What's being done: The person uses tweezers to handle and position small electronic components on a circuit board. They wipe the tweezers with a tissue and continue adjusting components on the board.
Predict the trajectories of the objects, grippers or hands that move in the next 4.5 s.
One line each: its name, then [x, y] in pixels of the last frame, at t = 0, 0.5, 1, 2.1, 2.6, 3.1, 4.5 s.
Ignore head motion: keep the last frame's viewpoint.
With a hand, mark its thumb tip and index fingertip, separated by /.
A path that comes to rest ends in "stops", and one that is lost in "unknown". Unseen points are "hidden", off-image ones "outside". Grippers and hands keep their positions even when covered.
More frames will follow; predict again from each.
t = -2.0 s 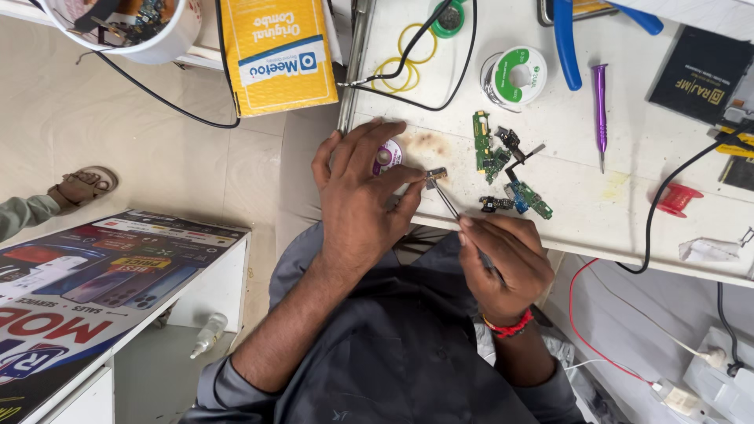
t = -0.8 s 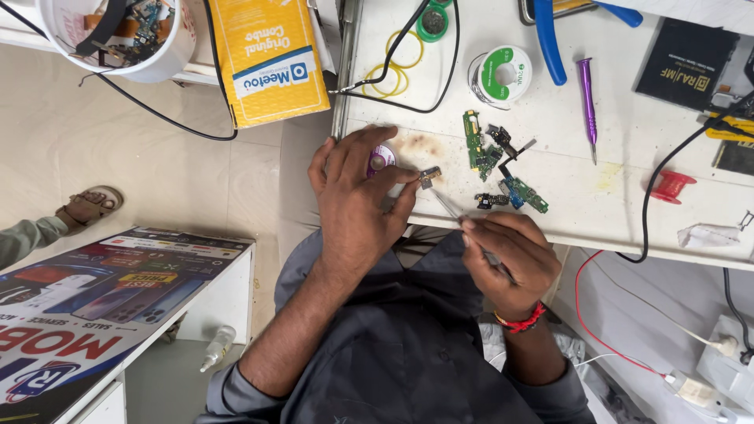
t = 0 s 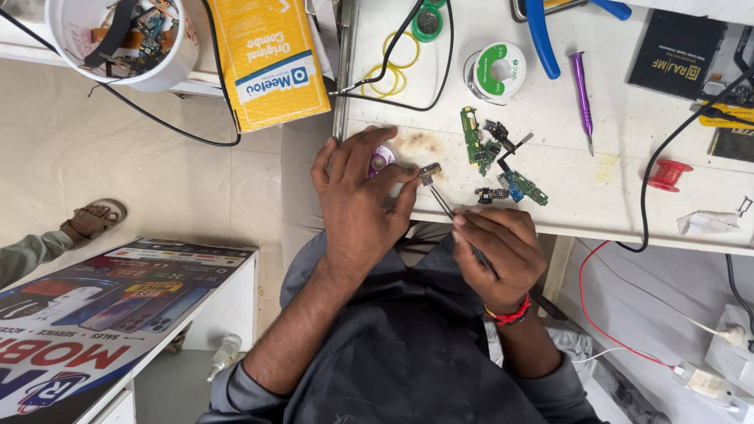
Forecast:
black tweezers: [464, 232] [477, 228] [475, 223] [472, 221] [491, 226] [532, 233] [563, 241]
left hand: [414, 183]/[408, 179] [414, 182]/[409, 178] [413, 181]/[407, 179] [415, 184]/[407, 180] [415, 183]/[407, 181] [401, 185]/[409, 161] [349, 234]/[421, 235]
right hand: [457, 226]/[459, 219] [472, 219]/[474, 212] [471, 219]/[473, 213] [466, 220]/[468, 213] [484, 214]/[489, 202] [517, 218]/[527, 219] [595, 237]/[570, 246]

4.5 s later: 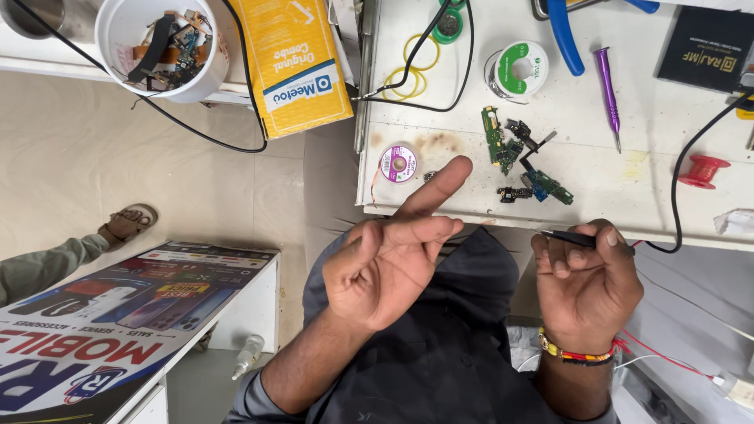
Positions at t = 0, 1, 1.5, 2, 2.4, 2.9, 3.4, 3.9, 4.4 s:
black tweezers: [583, 240] [518, 242] [531, 220] [528, 226] [549, 222] [591, 256] outside [601, 268] [598, 262]
white tissue: [736, 223] [736, 223] [736, 223] [736, 223] [736, 223] [736, 223] [730, 225] [537, 234] [477, 203]
left hand: [367, 231]/[436, 232] [484, 241]/[502, 219] [326, 193]/[471, 167] [375, 195]/[467, 180] [384, 227]/[385, 224] [415, 227]/[421, 232] [470, 252]/[482, 245] [520, 230]/[544, 186] [456, 205]/[480, 177]
right hand: [616, 237]/[590, 245] [573, 274]/[536, 233] [560, 226]/[530, 187] [568, 238]/[529, 203] [598, 255]/[560, 217] [603, 254]/[585, 256] [739, 240]/[742, 214] [537, 247]/[546, 236] [637, 323]/[659, 234]

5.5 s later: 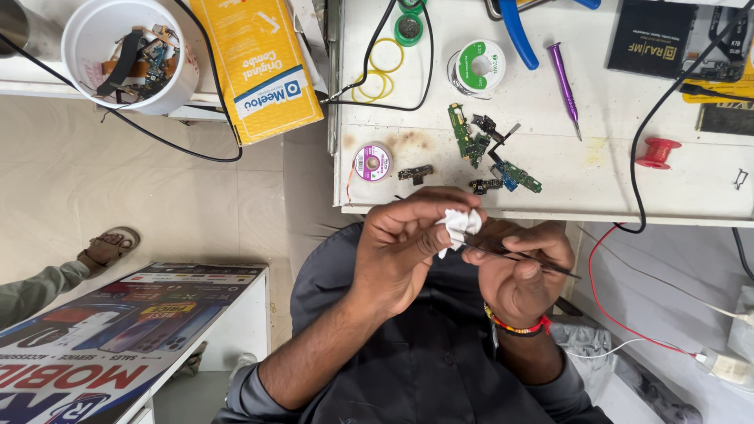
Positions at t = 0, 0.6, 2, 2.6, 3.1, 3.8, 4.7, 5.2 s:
black tweezers: [518, 256] [494, 274] [491, 291] [540, 294] [503, 261] [542, 278] [496, 272] [502, 275]
white tissue: [458, 226] [449, 241] [445, 244] [358, 207] [451, 228] [377, 196] [440, 240] [424, 231]
left hand: [449, 232]/[460, 210] [444, 234]/[448, 245] [438, 258]/[444, 245] [370, 209]/[368, 198] [444, 232]/[454, 215] [389, 188]/[394, 174] [433, 241]/[442, 229] [424, 225]/[437, 219]
right hand: [532, 271]/[511, 245] [518, 287]/[504, 266] [479, 305]/[495, 276] [549, 317]/[554, 287] [515, 270]/[502, 248] [563, 288]/[533, 264] [514, 280]/[484, 252] [522, 281]/[488, 265]

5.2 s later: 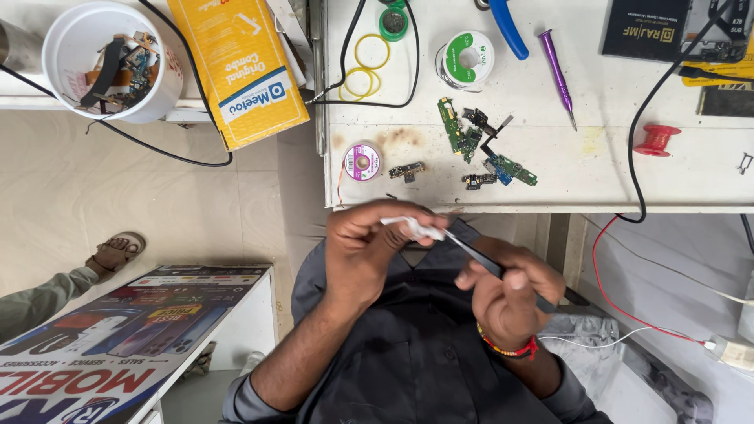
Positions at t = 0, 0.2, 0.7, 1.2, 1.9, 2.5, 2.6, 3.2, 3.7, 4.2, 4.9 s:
black tweezers: [497, 271] [492, 269] [490, 277] [578, 315] [568, 234] [540, 190] [552, 197] [627, 181] [551, 189] [545, 167] [542, 173]
white tissue: [418, 227] [437, 231] [426, 240] [465, 208] [491, 107] [491, 107] [501, 112] [562, 89] stops
left hand: [415, 223]/[428, 216] [429, 233]/[438, 213] [429, 241]/[437, 234] [457, 194]/[479, 182] [434, 213]/[451, 187] [421, 239]/[437, 226] [422, 239]/[437, 228] [421, 242]/[435, 232] [431, 239]/[444, 225] [460, 173]/[454, 98] [455, 162]/[444, 91]
right hand: [516, 276]/[483, 261] [506, 279]/[465, 258] [496, 278]/[463, 281] [608, 320]/[566, 322] [564, 217]/[538, 224] [529, 169]/[526, 193] [544, 170]/[532, 194] [654, 177]/[595, 173] [534, 176]/[550, 157] [528, 157]/[542, 143] [524, 162]/[537, 150]

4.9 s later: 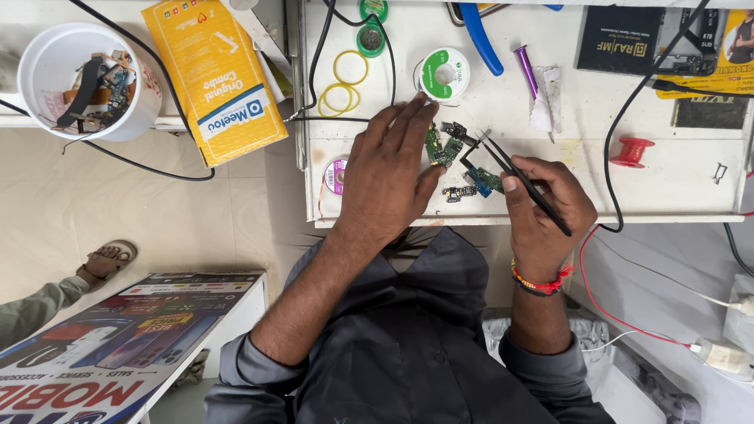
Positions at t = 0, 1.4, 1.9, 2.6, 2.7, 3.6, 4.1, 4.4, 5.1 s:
black tweezers: [527, 184] [510, 179] [509, 191] [490, 176] [490, 176] [505, 177] [513, 177] stops
long green circuit board: [432, 141] [429, 163] [434, 166] [435, 168] [435, 169] [430, 168] stops
left hand: [442, 174]/[428, 106] [442, 200]/[429, 123] [445, 200]/[435, 130] [440, 201]/[437, 136] [440, 199]/[439, 136] [444, 204]/[436, 133] [440, 197]/[435, 134] stops
right hand: [508, 173]/[521, 161] [501, 174]/[496, 164] [493, 185]/[491, 173] [478, 170]/[477, 156] [474, 171]/[474, 158] [487, 170]/[490, 167] [495, 168]/[504, 162] stops

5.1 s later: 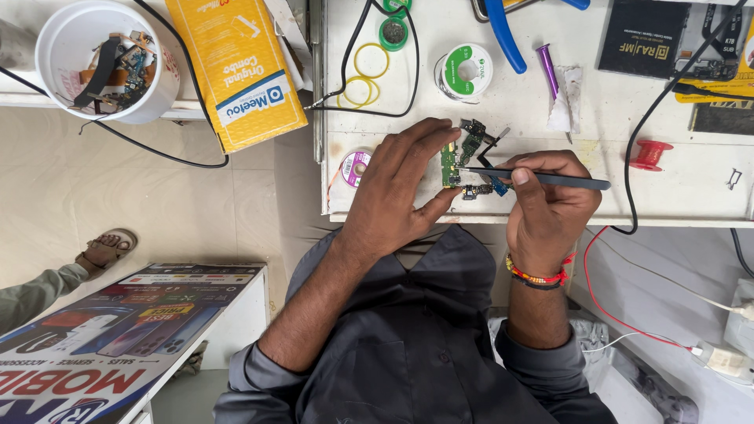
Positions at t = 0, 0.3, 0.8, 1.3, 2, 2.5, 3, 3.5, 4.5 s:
black tweezers: [534, 177] [533, 176] [532, 175] [533, 176] [546, 174] stops
long green circuit board: [449, 163] [448, 163] [449, 163] [449, 164] [454, 162] [454, 160] [453, 163] [455, 161] [434, 145]
left hand: [459, 195]/[455, 130] [458, 196]/[455, 131] [458, 195]/[453, 136] [457, 196]/[453, 142] [466, 201]/[453, 137] [466, 206]/[454, 170] [466, 202]/[454, 146] [467, 200]/[454, 136] [420, 176]/[426, 122]
right hand: [516, 168]/[525, 164] [515, 168]/[525, 164] [511, 165]/[521, 161] [513, 165]/[522, 162] [537, 165]/[541, 161] [542, 164]/[544, 161] [544, 164]/[544, 161] [541, 163]/[540, 160] [537, 169]/[540, 161]

